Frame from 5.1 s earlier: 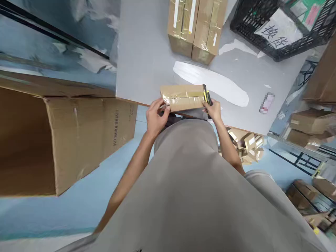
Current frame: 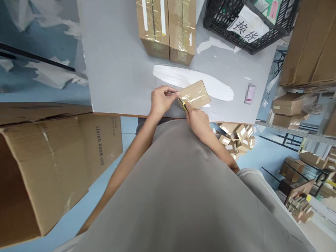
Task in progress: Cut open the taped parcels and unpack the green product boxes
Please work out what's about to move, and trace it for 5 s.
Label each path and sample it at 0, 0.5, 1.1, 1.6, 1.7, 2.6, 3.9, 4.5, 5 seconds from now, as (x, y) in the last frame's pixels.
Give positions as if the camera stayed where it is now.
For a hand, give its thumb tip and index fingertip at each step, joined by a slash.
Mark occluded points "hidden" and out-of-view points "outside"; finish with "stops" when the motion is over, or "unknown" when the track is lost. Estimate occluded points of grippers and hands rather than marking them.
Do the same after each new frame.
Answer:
yellow and black utility knife: (185, 107) (187, 115) (213, 101) (214, 102) (214, 102) (214, 113) (216, 106) (213, 101) (213, 102)
left hand: (181, 93)/(177, 93) (180, 92)/(176, 92) (183, 92)/(179, 85) (204, 105)/(204, 96) (204, 105)/(204, 96) (205, 106)/(203, 98) (198, 103)/(200, 97) (201, 102)/(201, 94) (200, 102)/(201, 95)
right hand: (189, 113)/(185, 101) (196, 124)/(190, 115) (207, 102)/(206, 99) (205, 106)/(207, 96) (205, 105)/(206, 95) (210, 119)/(211, 112) (210, 112)/(208, 103) (207, 111)/(205, 100) (206, 110)/(206, 100)

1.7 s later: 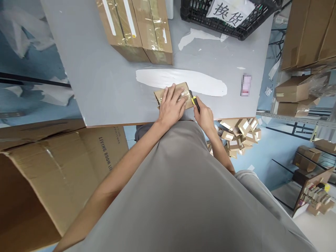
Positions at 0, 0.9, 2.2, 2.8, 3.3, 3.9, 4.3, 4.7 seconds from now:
yellow and black utility knife: (195, 102) (200, 113) (197, 107) (193, 102) (193, 103) (194, 108) (198, 113) (194, 106)
right hand: (192, 105)/(193, 94) (201, 119)/(202, 111) (198, 112)/(196, 102) (195, 112)/(192, 99) (194, 110)/(193, 99) (197, 116)/(196, 107) (199, 116)/(196, 105) (196, 112)/(194, 101)

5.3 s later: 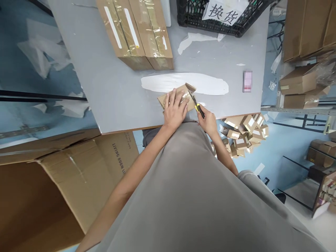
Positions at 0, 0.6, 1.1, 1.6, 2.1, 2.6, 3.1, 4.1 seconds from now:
small taped cardboard parcel: (177, 98) (172, 107) (158, 110) (166, 105) (167, 105) (172, 108) (171, 108) (168, 109)
yellow and black utility knife: (199, 109) (208, 98) (207, 104) stops
left hand: (188, 105)/(189, 98) (179, 111)/(180, 100) (147, 119)/(138, 111) (148, 104)/(149, 98) (153, 123)/(157, 124) (163, 118)/(162, 111) (161, 117)/(157, 111) (167, 111)/(163, 97)
right hand: (197, 110)/(195, 103) (205, 99)/(208, 95) (181, 98)/(179, 101) (187, 102)/(187, 98) (180, 101)/(181, 82) (197, 102)/(196, 89) (190, 105)/(187, 103) (185, 100)/(182, 92)

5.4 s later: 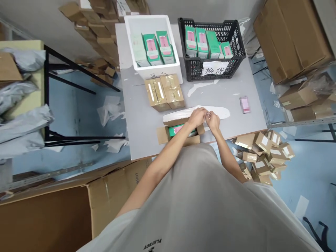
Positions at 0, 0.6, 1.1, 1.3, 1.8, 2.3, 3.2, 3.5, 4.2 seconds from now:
green and pink product box: (180, 130) (182, 129) (182, 130) (181, 131) (181, 131) (181, 129) (175, 130) (176, 124) (169, 126)
left hand: (203, 115)/(209, 114) (177, 134)/(180, 129) (179, 137)/(182, 133) (180, 137)/(180, 130) (179, 137)/(180, 130) (181, 134)/(173, 125) (156, 112)/(166, 115) (163, 106)/(168, 108) (162, 111)/(156, 108)
right hand: (208, 115)/(207, 115) (197, 126)/(197, 126) (195, 131)/(193, 128) (195, 128)/(193, 127) (194, 132)/(191, 126) (192, 131)/(188, 123) (189, 137)/(189, 135) (187, 131)/(187, 134) (177, 141)/(182, 123)

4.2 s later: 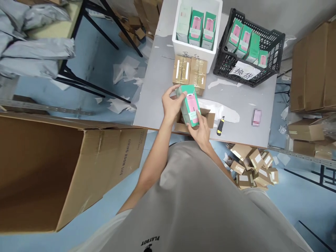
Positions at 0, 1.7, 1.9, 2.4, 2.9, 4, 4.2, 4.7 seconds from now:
green and pink product box: (190, 106) (174, 138) (178, 135) (185, 135) (181, 138) (188, 115) (194, 109) (206, 102)
left hand: (186, 91)/(180, 86) (163, 126)/(169, 121) (169, 123)/(167, 115) (168, 121)/(168, 112) (170, 126)/(172, 119) (180, 123)/(188, 122) (193, 126)/(195, 120) (211, 117)/(203, 109)
right hand: (185, 124)/(195, 111) (184, 155)/(187, 145) (180, 157)/(190, 142) (189, 151)/(193, 144) (189, 155)/(193, 147) (197, 127)/(198, 135) (203, 119)/(202, 127) (209, 111)/(213, 106)

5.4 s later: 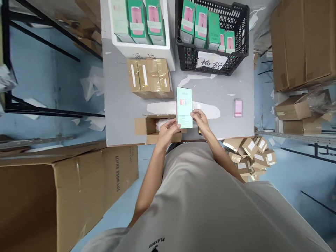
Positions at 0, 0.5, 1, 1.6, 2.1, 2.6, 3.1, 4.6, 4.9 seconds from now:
green and pink product box: (184, 108) (168, 112) (159, 115) (156, 116) (168, 116) (172, 126) (170, 113) (172, 111) (173, 109)
left hand: (181, 124)/(178, 120) (163, 129)/(161, 121) (161, 133)/(152, 121) (146, 132)/(151, 123) (162, 125)/(162, 125) (166, 113)/(168, 116) (164, 124)/(156, 124) unknown
right hand: (189, 111)/(193, 113) (167, 114)/(178, 105) (155, 118)/(174, 104) (159, 109)/(172, 95) (162, 108)/(167, 99) (168, 141)/(169, 134) (173, 97)/(177, 100) (171, 95)/(176, 99) (177, 91)/(180, 92)

